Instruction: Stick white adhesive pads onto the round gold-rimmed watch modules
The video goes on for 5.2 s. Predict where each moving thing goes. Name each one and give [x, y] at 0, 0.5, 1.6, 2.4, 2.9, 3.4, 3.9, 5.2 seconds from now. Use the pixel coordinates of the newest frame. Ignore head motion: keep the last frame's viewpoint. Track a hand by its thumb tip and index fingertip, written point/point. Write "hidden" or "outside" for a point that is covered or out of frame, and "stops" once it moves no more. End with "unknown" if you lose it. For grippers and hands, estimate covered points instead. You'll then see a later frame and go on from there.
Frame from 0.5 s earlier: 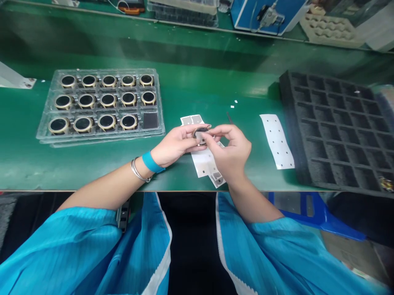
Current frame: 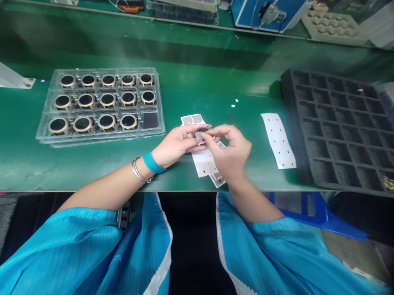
round gold-rimmed watch module: [201, 136] [199, 137] [151, 120] [149, 117] stops
round gold-rimmed watch module: [129, 121] [129, 121] hidden [129, 118] [205, 117] [199, 131] [206, 130] [209, 139]
white adhesive pad: hidden hidden hidden hidden hidden hidden [216, 139] [207, 141]
left hand: [207, 143]/[211, 127] [202, 138]/[209, 129] [152, 115]/[152, 109] [136, 124]/[129, 117] [197, 112]/[207, 109] [200, 134]/[204, 126] [201, 129]/[212, 119] [216, 145]/[220, 127]
right hand: [206, 132]/[208, 135] [217, 128]/[231, 124] [222, 139]/[224, 131] [205, 164]/[201, 165] [205, 165]/[203, 165] [209, 181]/[209, 183] [224, 137]/[235, 129] [213, 136]/[220, 135]

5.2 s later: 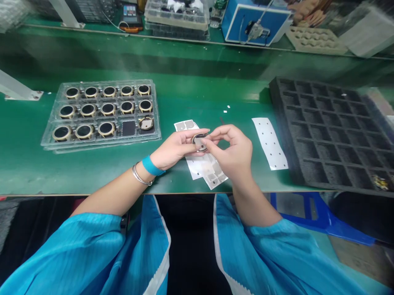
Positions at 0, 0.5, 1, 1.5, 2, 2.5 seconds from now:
round gold-rimmed watch module: [200, 143] [200, 142] [198, 143] [193, 147] [165, 116] [126, 129]
white adhesive pad: [200, 144] [199, 144] [198, 144] [171, 138] [148, 133] [126, 129]
left hand: [206, 147]/[211, 131] [205, 147]/[210, 130] [202, 149]/[209, 132] [199, 140]/[204, 137] [160, 120]/[168, 113] [112, 125]/[102, 116]
right hand: [204, 139]/[210, 138] [203, 139]/[210, 140] [204, 139]/[205, 145] [199, 145]/[202, 138] [211, 148]/[223, 125] [226, 149]/[225, 149]

